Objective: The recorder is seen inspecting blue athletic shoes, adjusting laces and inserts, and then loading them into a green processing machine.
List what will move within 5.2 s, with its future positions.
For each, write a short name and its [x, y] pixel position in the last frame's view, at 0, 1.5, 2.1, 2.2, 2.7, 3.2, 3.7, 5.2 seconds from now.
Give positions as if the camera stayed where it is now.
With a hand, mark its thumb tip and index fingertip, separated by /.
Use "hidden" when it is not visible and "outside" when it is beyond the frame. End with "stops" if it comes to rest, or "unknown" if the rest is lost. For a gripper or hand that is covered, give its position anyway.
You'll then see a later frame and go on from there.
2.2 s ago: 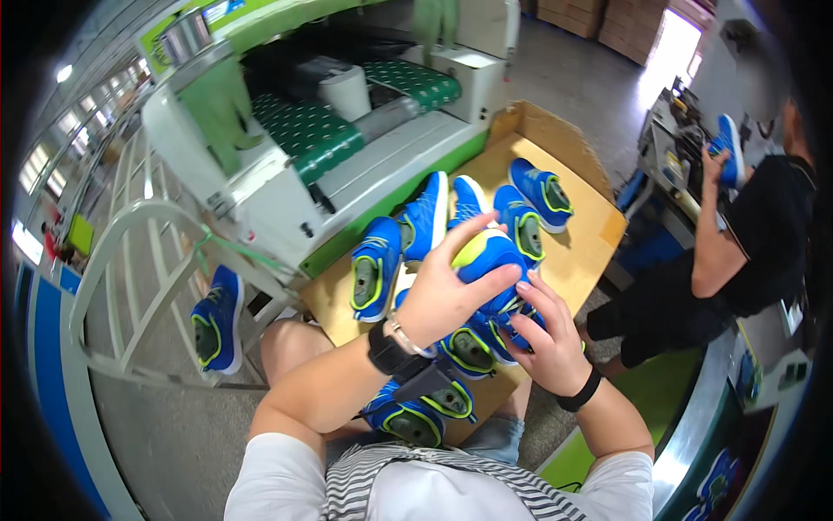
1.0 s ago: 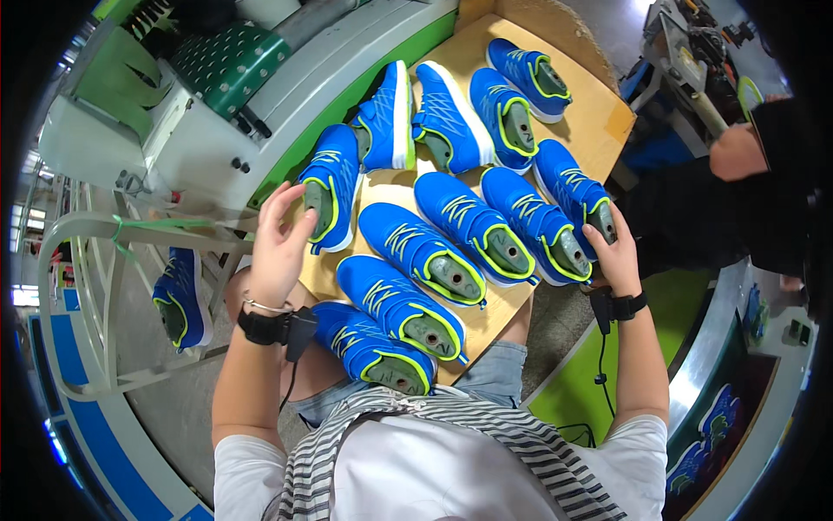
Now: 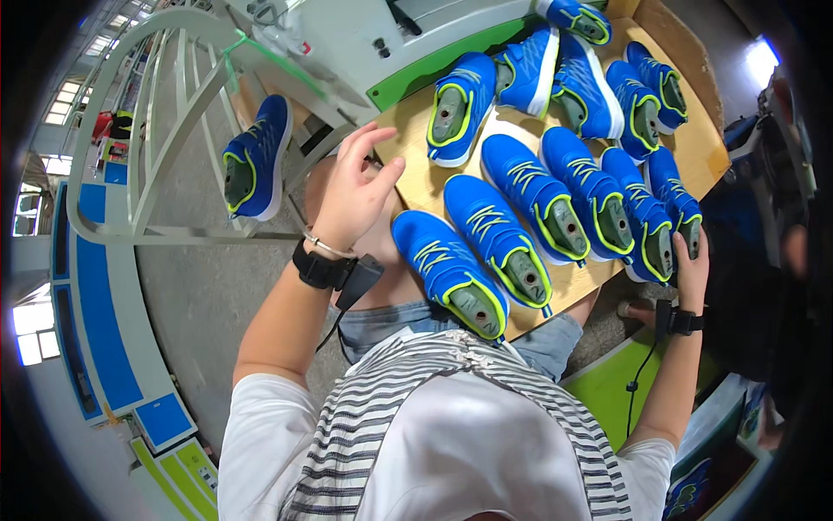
blue athletic shoe: [674, 195] [677, 200] [677, 200] [677, 200] [677, 200] [674, 210] outside outside
blue athletic shoe: [633, 107] [643, 110] [566, 97] [563, 100] [596, 58] outside outside outside
blue athletic shoe: [657, 85] [657, 85] [657, 85] [657, 85] [657, 85] [657, 85] [657, 85] [684, 171]
blue athletic shoe: hidden hidden hidden hidden hidden [559, 107] [560, 169] [551, 154]
left hand: [395, 167]/[388, 136] [435, 141]/[434, 102] [565, 137]/[566, 98] [561, 139]/[563, 100] [567, 141]/[587, 130] outside [515, 192]/[563, 126] [649, 256]/[664, 173]
right hand: [676, 235]/[690, 224] [661, 110]/[667, 107] [592, 231]/[625, 191] [589, 236]/[621, 189] [636, 214]/[653, 158] [679, 241]/[696, 226] unknown

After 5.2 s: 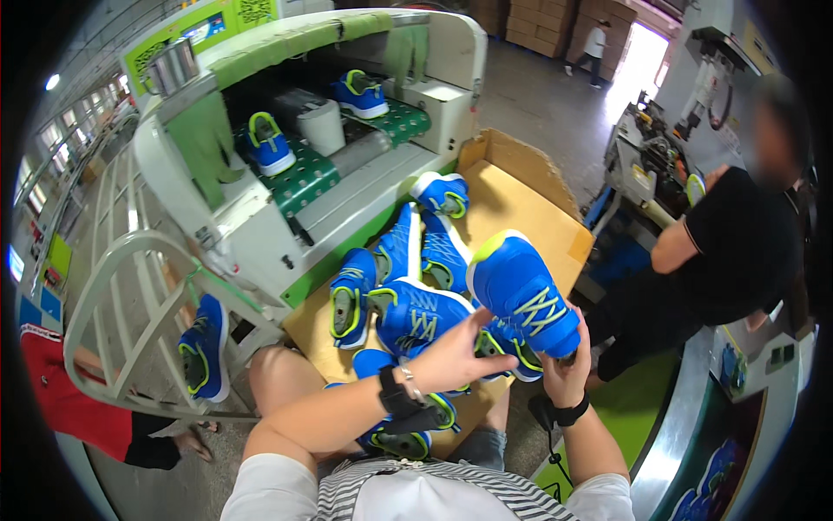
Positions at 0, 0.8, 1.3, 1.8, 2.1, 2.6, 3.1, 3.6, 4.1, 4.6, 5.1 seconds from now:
blue athletic shoe: [523, 293] [312, 162] [317, 152] [296, 147] stops
blue athletic shoe: hidden [536, 301] [403, 93] [387, 106] stops
blue athletic shoe: [423, 317] [423, 317] [423, 317] [423, 317] [423, 317] [423, 317] [440, 313] [425, 320] [414, 302] [304, 176] [313, 158]
blue athletic shoe: hidden [518, 218] [518, 218] [519, 243] [532, 296] [530, 307] [512, 314] [515, 317] [512, 313] [522, 310] [382, 104]
left hand: [512, 363]/[509, 301] [294, 179]/[330, 175] [295, 208]/[315, 196] [358, 309]/[361, 276] [382, 331]/[388, 300] [371, 335]/[391, 294] [396, 321]/[421, 285] [412, 354]/[397, 303] [392, 372]/[384, 322] [320, 200]/[278, 178] [308, 126]/[282, 122]
right hand: [537, 349]/[571, 309] [556, 320]/[569, 300] [394, 114]/[420, 89] [521, 261]/[542, 232] [528, 342]/[553, 310] [532, 346]/[554, 308] [525, 342]/[542, 306] [521, 347]/[547, 320] [522, 345]/[541, 321] [552, 329]/[563, 305] [393, 113]/[411, 81]

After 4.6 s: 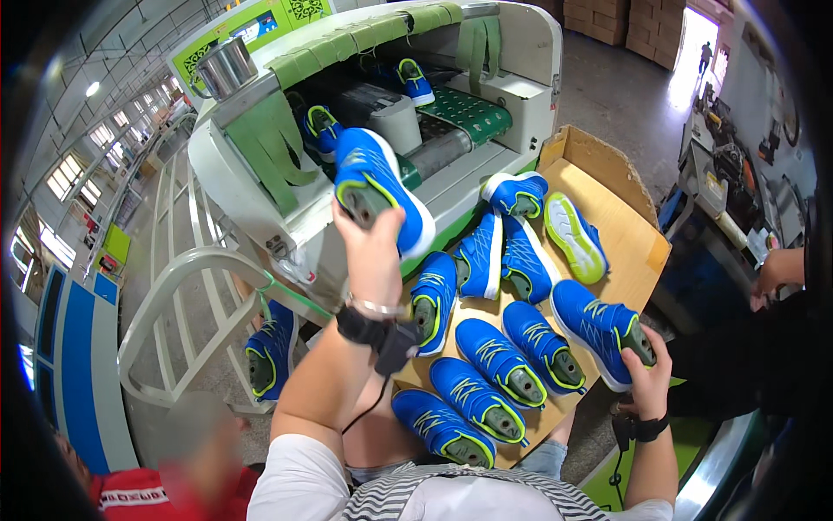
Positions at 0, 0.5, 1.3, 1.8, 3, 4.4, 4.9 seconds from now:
blue athletic shoe: [380, 189] [386, 163] [358, 147] stops
blue athletic shoe: [601, 332] [459, 105] [437, 103] stops
blue athletic shoe: [575, 237] [575, 237] [593, 283] [603, 324] [576, 325] stops
blue athletic shoe: hidden hidden hidden hidden [606, 312] [617, 307] [583, 324]
left hand: [397, 212]/[348, 185] [376, 128]/[347, 124] [437, 341]/[424, 303] [414, 360]/[410, 327] [421, 338]/[406, 299] [417, 320]/[386, 280] [568, 369]/[569, 323]
right hand: [626, 352]/[638, 325] [466, 112]/[482, 77] [591, 306]/[612, 280] [589, 365]/[627, 339] [584, 370]/[609, 332] [623, 323]/[634, 306] [583, 379]/[627, 357]

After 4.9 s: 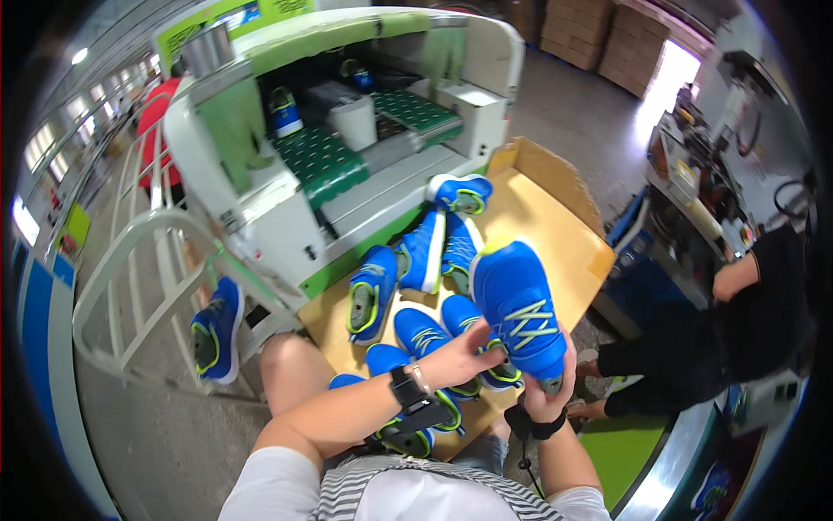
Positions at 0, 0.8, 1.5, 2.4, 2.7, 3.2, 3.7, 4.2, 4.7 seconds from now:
blue athletic shoe: [517, 325] [525, 325] [410, 97] [391, 99] stops
blue athletic shoe: [518, 313] [333, 146] [341, 131] stops
blue athletic shoe: hidden hidden [526, 228] [526, 228] [551, 313] [545, 319] [537, 327] [522, 336] [513, 338]
left hand: [504, 357]/[507, 315] [308, 152]/[344, 145] [402, 305]/[400, 276] [379, 295]/[382, 278] [387, 303]/[384, 268] [460, 329]/[465, 293] [458, 312]/[460, 290] [489, 306]/[495, 297] [479, 311]/[479, 305]
right hand: [522, 371]/[564, 347] [539, 354]/[555, 334] [423, 110]/[437, 87] [535, 385]/[570, 333] [548, 333]/[576, 307] unknown

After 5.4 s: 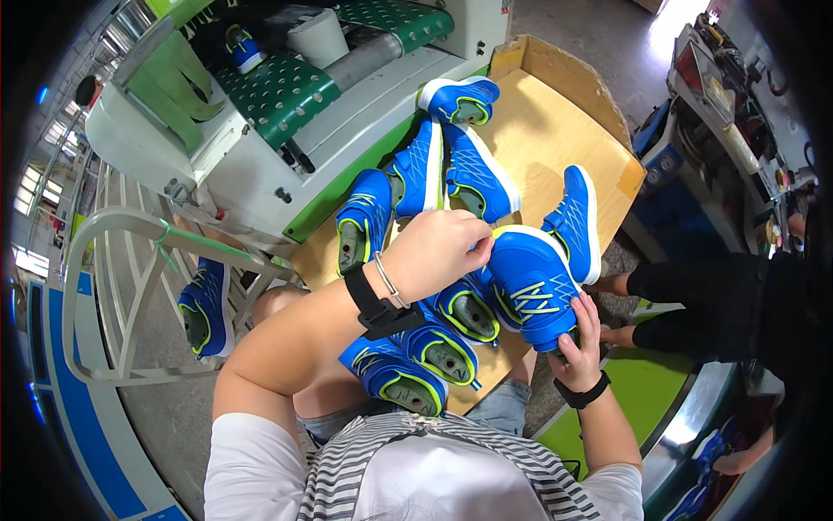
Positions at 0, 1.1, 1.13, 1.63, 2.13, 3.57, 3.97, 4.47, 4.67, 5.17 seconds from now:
blue athletic shoe: [534, 284] [532, 285] [531, 285] [533, 279] [530, 283] [303, 32] [249, 61] stops
blue athletic shoe: [577, 221] [577, 221] [577, 221] [577, 221] [577, 221] outside outside stops
blue athletic shoe: hidden hidden hidden hidden [486, 124] [486, 124] [486, 124] [486, 124] [538, 167] [430, 180]
left hand: [489, 243]/[488, 240] [478, 242]/[486, 236] [481, 240]/[490, 233] [494, 231]/[502, 233] [495, 226]/[505, 224] [328, 43]/[287, 33] [315, 78]/[261, 58] [424, 206]/[403, 157] [445, 230]/[430, 176] [488, 197]/[414, 177]
right hand: [550, 341]/[559, 334] [548, 337]/[563, 330] [548, 337]/[564, 330] [551, 336]/[564, 325] [545, 342]/[554, 328] [547, 43]/[563, 9] [434, 49]/[451, 8] [568, 157]/[593, 161] [533, 155]/[553, 164] [469, 233]/[485, 186]

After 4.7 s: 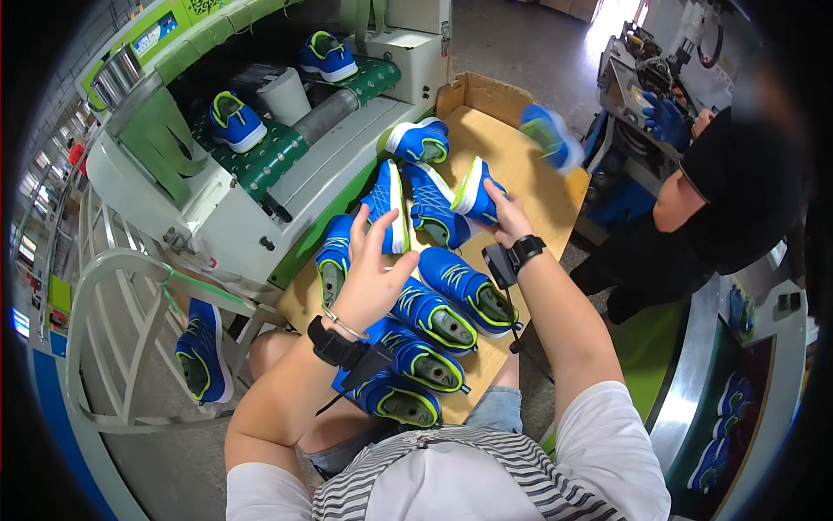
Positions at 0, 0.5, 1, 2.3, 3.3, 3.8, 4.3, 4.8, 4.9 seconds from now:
blue athletic shoe: [479, 191] [386, 219] [387, 201] [254, 149] [241, 120] stops
blue athletic shoe: [469, 289] [469, 289] [469, 289] [440, 185] [336, 61] stops
blue athletic shoe: [551, 137] [551, 137] [551, 137] [551, 137] [487, 203] [491, 242] [525, 274] [517, 254] [521, 256]
left hand: [406, 260]/[387, 215] [439, 226]/[372, 220] [443, 270]/[401, 224] [274, 130]/[227, 131] [331, 283]/[320, 247] [383, 305]/[366, 272] [403, 298]/[391, 266] [448, 219]/[432, 241] [455, 226]/[426, 234]
right hand: [475, 183]/[495, 187] [429, 261]/[436, 218] [459, 303]/[467, 242] [489, 207]/[493, 186] [495, 250]/[511, 213] [494, 260]/[514, 224] [510, 313]/[550, 292] [526, 265]/[549, 244] [523, 266]/[546, 244]

